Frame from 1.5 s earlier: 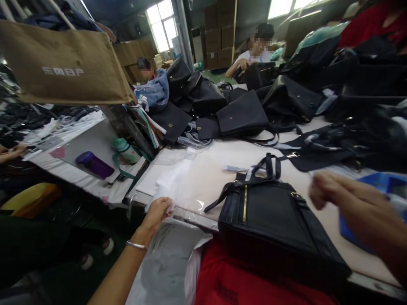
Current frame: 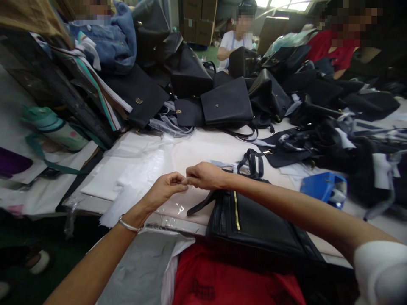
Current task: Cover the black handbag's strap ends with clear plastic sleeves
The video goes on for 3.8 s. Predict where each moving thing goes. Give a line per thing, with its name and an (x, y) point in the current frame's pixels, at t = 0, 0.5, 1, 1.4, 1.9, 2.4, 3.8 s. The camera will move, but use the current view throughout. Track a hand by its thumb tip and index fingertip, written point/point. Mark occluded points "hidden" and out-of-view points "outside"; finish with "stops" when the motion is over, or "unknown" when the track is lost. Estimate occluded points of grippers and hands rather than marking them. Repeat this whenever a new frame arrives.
clear plastic sleeve: (182, 176) (176, 177) (174, 175) (175, 174) (187, 172) (187, 185) (175, 184)
left hand: (188, 188)/(186, 185) (180, 183)/(178, 187) (181, 183)/(180, 185) (186, 184)/(185, 186) (217, 193)/(214, 196) (208, 195)/(202, 200) (183, 185)/(182, 187)
right hand: (187, 181)/(191, 183) (211, 195)/(213, 191) (218, 152)/(215, 153) (220, 153)/(219, 154) (216, 157)/(217, 157) (211, 191)/(213, 191) (241, 178)/(236, 180)

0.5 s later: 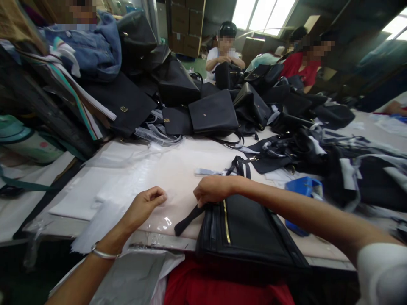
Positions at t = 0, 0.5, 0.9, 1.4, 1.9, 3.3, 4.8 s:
black handbag with gold zipper and straps: (247, 227) (248, 222) (249, 223) (247, 224) (243, 228) (250, 226) (260, 231)
clear plastic sleeve: (164, 188) (162, 186) (163, 185) (176, 183) (176, 196) (163, 196) (200, 194)
left hand: (168, 196)/(166, 200) (168, 196)/(167, 198) (174, 197)/(173, 199) (206, 205)/(203, 209) (197, 208)/(191, 214) (170, 199)/(169, 201) (212, 195)/(210, 199)
right hand: (200, 206)/(203, 202) (205, 163)/(203, 164) (207, 164)/(207, 164) (204, 167)/(205, 167) (201, 202)/(203, 202) (229, 189)/(224, 190) (222, 199)/(213, 185)

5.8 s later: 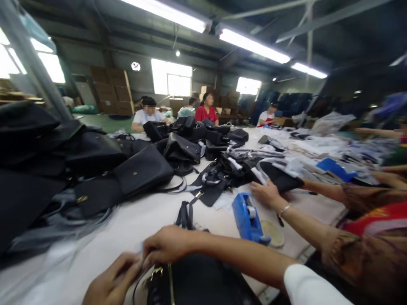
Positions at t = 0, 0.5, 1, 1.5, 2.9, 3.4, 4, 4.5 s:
black handbag with gold zipper and straps: (194, 280) (209, 289) (203, 298) stops
clear plastic sleeve: (139, 252) (120, 259) (97, 278) stops
left hand: (145, 258)/(143, 263) (106, 297)/(112, 280) outside outside outside outside outside outside
right hand: (152, 261)/(150, 255) (150, 232)/(150, 231) outside outside outside outside outside outside

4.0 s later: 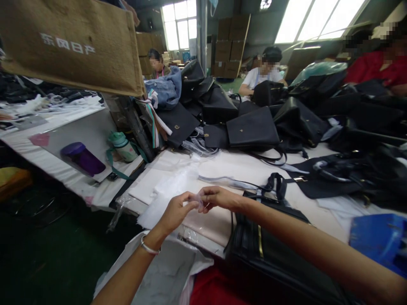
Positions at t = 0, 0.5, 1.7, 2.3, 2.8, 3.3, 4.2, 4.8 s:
clear plastic sleeve: (196, 200) (204, 191) (200, 189) (205, 188) (207, 190) (212, 190) (220, 191) (219, 180)
left hand: (195, 204)/(197, 199) (202, 197)/(202, 199) (201, 193)/(201, 200) (204, 191)/(204, 196) (206, 192)/(206, 198) (209, 191)/(211, 195) (220, 190)/(218, 195) (235, 181)/(233, 186)
right hand: (201, 200)/(199, 201) (208, 192)/(211, 196) (234, 202)/(233, 201) (237, 181)/(237, 182) (234, 184)/(235, 185) (237, 186)/(237, 186) (241, 197)/(239, 197) (240, 189)/(240, 189)

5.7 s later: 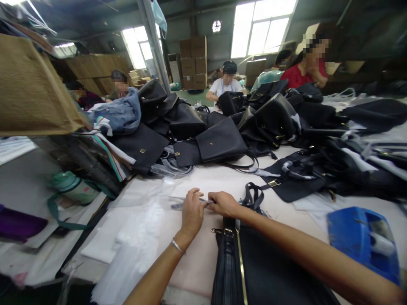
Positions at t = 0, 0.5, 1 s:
black handbag with gold zipper and straps: (267, 269) (271, 274) outside
clear plastic sleeve: (181, 206) (205, 216) (234, 235)
left hand: (204, 202)/(205, 197) (202, 218)/(204, 209) unknown
right hand: (210, 206)/(212, 204) (219, 214)/(220, 213) outside

